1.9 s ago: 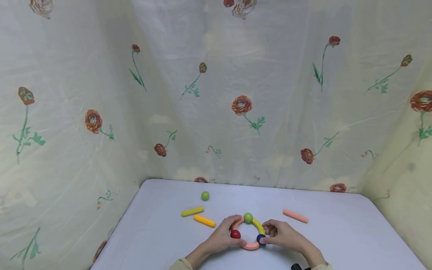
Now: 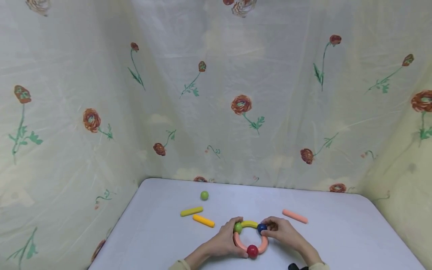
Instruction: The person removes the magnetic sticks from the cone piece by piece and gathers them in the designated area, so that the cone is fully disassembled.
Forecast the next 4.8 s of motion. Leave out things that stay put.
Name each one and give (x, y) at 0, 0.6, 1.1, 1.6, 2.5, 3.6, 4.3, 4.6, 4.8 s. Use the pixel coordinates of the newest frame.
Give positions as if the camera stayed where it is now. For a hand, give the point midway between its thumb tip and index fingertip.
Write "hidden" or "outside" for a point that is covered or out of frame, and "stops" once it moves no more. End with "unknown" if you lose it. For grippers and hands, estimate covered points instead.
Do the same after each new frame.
curved pink magnetic stick: (264, 245) (265, 240) (264, 241) (266, 240) (268, 240) (291, 235) stops
right hand: (262, 222) (262, 220) (263, 227) (263, 225) (270, 233) (291, 229) (268, 231) (260, 239) (260, 239)

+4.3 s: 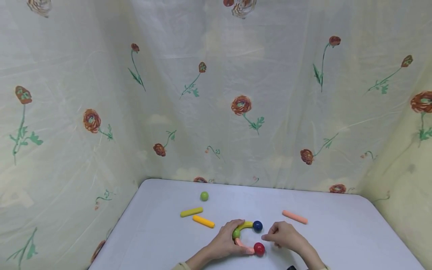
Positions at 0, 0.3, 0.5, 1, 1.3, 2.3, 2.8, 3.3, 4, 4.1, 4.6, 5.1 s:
curved pink magnetic stick: (242, 246) (242, 246) (242, 246) (243, 246) (245, 246) (241, 246) (242, 246) (241, 246) (228, 249) stops
curved yellow magnetic stick: (246, 224) (246, 224) (246, 224) (245, 224) (245, 224) (245, 225) (245, 225) (244, 226) (234, 229) stops
red magnetic ball: (259, 249) (258, 247) (258, 247) (259, 246) (261, 246) (257, 248) (260, 250) (268, 233) (247, 207) (245, 206) (241, 206) (240, 206)
green magnetic ball: (236, 234) (236, 234) (236, 234) (236, 234) (237, 234) (236, 234) (236, 234) (236, 235) (224, 238) stops
dark blue magnetic ball: (257, 226) (257, 226) (257, 226) (257, 225) (257, 224) (257, 227) (257, 226) (256, 227) (246, 231) stops
left hand: (251, 227) (251, 227) (251, 227) (251, 227) (251, 227) (251, 226) (251, 227) (251, 227) (241, 230) stops
right hand: (268, 231) (260, 240) (260, 240) (261, 240) (262, 239) (257, 241) (260, 242) (267, 225) (249, 201) (247, 200) (244, 200) (248, 200)

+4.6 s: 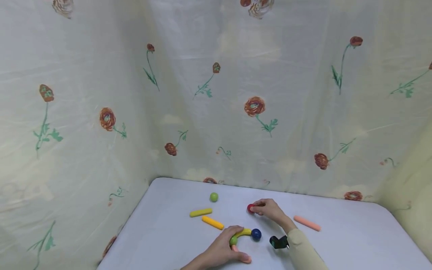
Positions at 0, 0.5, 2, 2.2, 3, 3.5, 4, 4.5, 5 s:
curved pink magnetic stick: (237, 252) (237, 252) (250, 260) (258, 260) (266, 250) (265, 248) (265, 248) (282, 244) (291, 242)
curved yellow magnetic stick: (244, 232) (244, 232) (244, 235) (245, 239) (247, 241) stops
green magnetic ball: (234, 241) (234, 241) (239, 249) (244, 253) (253, 254) stops
right hand: (254, 203) (258, 203) (258, 252) (266, 251) (271, 237) (266, 237) (268, 235) (284, 233) (291, 231)

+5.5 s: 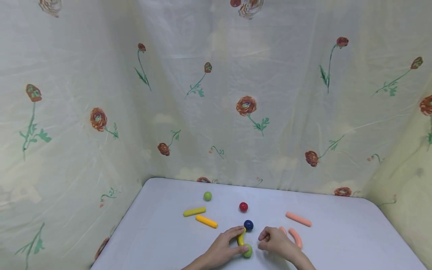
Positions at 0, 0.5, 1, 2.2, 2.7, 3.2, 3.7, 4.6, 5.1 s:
green magnetic ball: (247, 251) (247, 250) (246, 249) (249, 252) (255, 253) (258, 213) (252, 209) stops
right hand: (262, 236) (250, 244) (249, 242) (251, 244) (256, 242) (261, 208) (256, 203) (257, 203) (260, 216)

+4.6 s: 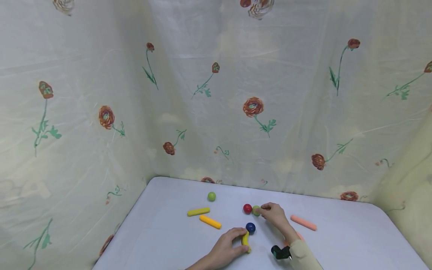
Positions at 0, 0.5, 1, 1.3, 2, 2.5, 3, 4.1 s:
curved yellow magnetic stick: (245, 241) (245, 240) (245, 240) (248, 243) (253, 247) (256, 245) (260, 237) (257, 238)
dark blue magnetic ball: (250, 228) (250, 228) (251, 228) (250, 228) (243, 233) (244, 238) stops
right hand: (261, 204) (264, 217) (253, 232) (251, 233) (254, 237) (256, 235) (258, 228) (261, 228)

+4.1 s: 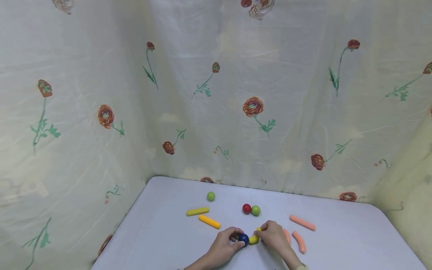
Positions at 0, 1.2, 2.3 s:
curved yellow magnetic stick: (256, 238) (277, 242) (278, 238)
dark blue magnetic ball: (243, 239) (243, 238) (237, 210)
left hand: (247, 231) (247, 230) (242, 205)
right hand: (260, 228) (277, 231) (255, 234)

